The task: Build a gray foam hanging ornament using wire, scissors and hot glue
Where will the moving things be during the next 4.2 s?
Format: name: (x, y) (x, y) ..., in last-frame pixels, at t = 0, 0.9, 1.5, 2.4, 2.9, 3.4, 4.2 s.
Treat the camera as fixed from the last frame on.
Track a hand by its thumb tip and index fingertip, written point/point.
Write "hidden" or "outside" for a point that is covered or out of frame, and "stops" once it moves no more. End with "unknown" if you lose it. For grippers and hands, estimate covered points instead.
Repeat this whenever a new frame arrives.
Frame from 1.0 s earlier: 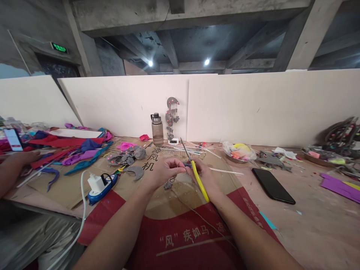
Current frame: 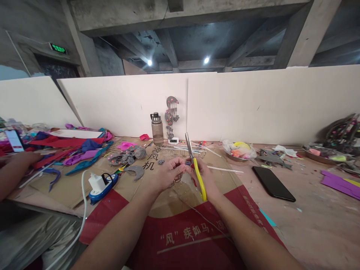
scissors with yellow and red handles: (195, 165) (199, 165) (192, 167) (216, 156) (220, 156) (221, 162) (221, 170)
small gray foam piece: (168, 184) (168, 184) (168, 184) (168, 184) (168, 184) (169, 184) (182, 162)
left hand: (187, 165)/(182, 170) (188, 167)/(186, 172) (191, 172)/(191, 172) (172, 179)/(166, 185) (145, 168)/(144, 169) (167, 188)/(168, 183) (183, 161)/(179, 159)
right hand: (185, 167)/(187, 163) (187, 166)/(191, 159) (182, 171)/(189, 157) (206, 156)/(213, 151) (210, 155)/(216, 150) (216, 163)/(219, 157) (221, 171)/(221, 168)

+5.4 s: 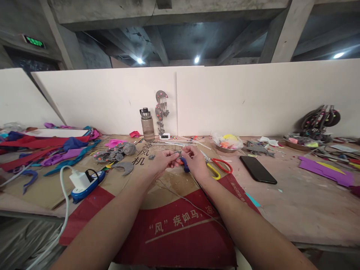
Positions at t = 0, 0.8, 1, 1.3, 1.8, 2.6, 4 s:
left hand: (181, 154)/(178, 160) (179, 151)/(178, 158) (180, 152)/(177, 157) (175, 149)/(173, 153) (181, 155)/(178, 158) (180, 155)/(177, 157) (179, 160)/(179, 159)
right hand: (184, 153)/(183, 152) (181, 157)/(180, 159) (182, 157)/(181, 158) (178, 157)/(176, 166) (183, 155)/(182, 154) (188, 151)/(185, 150) (186, 150)/(185, 151)

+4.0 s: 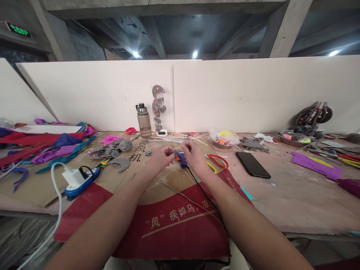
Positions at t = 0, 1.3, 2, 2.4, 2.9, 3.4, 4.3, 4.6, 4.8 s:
small gray foam piece: (174, 153) (176, 151) (177, 153) (175, 154) (167, 149) (176, 150) (175, 149) (176, 150) (176, 153)
left hand: (175, 155)/(176, 155) (177, 154)/(175, 158) (175, 156)/(177, 158) (174, 156)/(174, 160) (170, 147)/(167, 152) (177, 153)/(172, 158) (175, 151)/(171, 157) (174, 152)/(171, 157) (174, 152)/(173, 155)
right hand: (183, 145)/(181, 147) (183, 150)/(180, 150) (182, 151)/(179, 151) (183, 149)/(181, 150) (172, 165)/(165, 166) (178, 150)/(178, 152) (175, 152)/(177, 155) (177, 152)/(180, 156) (174, 154)/(178, 158)

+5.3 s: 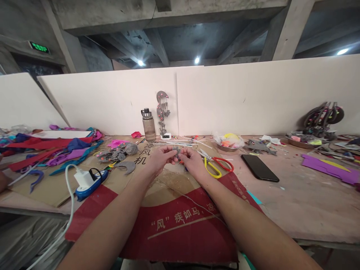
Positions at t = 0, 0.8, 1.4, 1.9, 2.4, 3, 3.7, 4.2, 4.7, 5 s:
blue hot glue gun: (184, 160) (184, 160) (181, 158) (182, 143) (181, 124) (184, 137) (175, 141) (174, 143) (182, 146) (179, 157)
small gray foam piece: (178, 152) (169, 151) (169, 148) (163, 140) (154, 138) (160, 141) (159, 140) (158, 140) (157, 140) (164, 143)
left hand: (179, 152)/(176, 154) (172, 149)/(169, 153) (171, 147)/(168, 149) (164, 141)/(163, 141) (156, 138)/(153, 140) (162, 141)/(159, 143) (161, 140)/(158, 142) (160, 140)/(158, 142) (158, 140)/(156, 141) (168, 143)/(165, 142)
right hand: (178, 154)/(180, 156) (194, 147)/(193, 150) (183, 164)/(187, 164) (187, 153)/(187, 151) (182, 140)/(186, 132) (185, 146)/(187, 141) (180, 150)/(178, 145) (179, 152)/(178, 145) (183, 152)/(184, 153) (180, 159)/(183, 162)

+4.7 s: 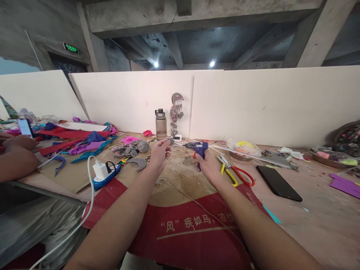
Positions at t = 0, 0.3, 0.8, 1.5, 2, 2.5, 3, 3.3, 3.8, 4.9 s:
blue hot glue gun: (197, 149) (193, 161) stops
small gray foam piece: (171, 141) (178, 144) (188, 151) (192, 155) (191, 156) (192, 156) (177, 145) (177, 147) (177, 144) (182, 150)
left hand: (173, 141)/(170, 142) (182, 145)/(178, 144) (190, 153)/(188, 150) (192, 161)/(196, 161) (190, 158)/(192, 160) (190, 160)/(194, 160) (178, 146)/(177, 147) (178, 146)/(178, 147) (178, 144)/(177, 146) (184, 151)/(183, 151)
right hand: (195, 155)/(196, 157) (191, 162)/(194, 166) (198, 152)/(196, 150) (194, 158)/(193, 158) (194, 156)/(193, 158) (196, 158)/(195, 159) (196, 160)/(189, 160) (207, 159)/(202, 157) (208, 160)/(204, 160) unknown

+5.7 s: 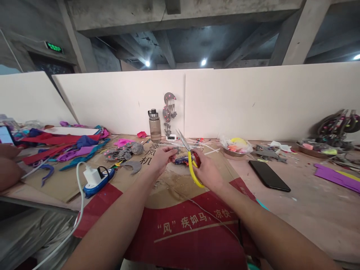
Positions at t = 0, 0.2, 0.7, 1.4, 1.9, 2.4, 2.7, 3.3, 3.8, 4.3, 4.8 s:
scissors with yellow and red handles: (191, 158) (196, 159) (196, 164) (194, 164) (194, 164) (193, 164) (194, 165) stops
small gray foam piece: (177, 150) (178, 149) (172, 145) stops
left hand: (180, 151)/(177, 152) (180, 150)/(176, 152) (174, 145)/(170, 148) (174, 146)/(168, 149) (174, 148)/(168, 150) (173, 147)/(168, 148) (173, 147)/(169, 149) stops
right hand: (192, 164)/(189, 153) (197, 166)/(194, 154) (201, 168)/(195, 157) (202, 169)/(195, 157) (203, 168)/(195, 156) (199, 169)/(194, 158) (199, 170)/(195, 159) (201, 170)/(196, 158) (202, 168)/(196, 159) (200, 168)/(196, 159) (199, 171)/(195, 160)

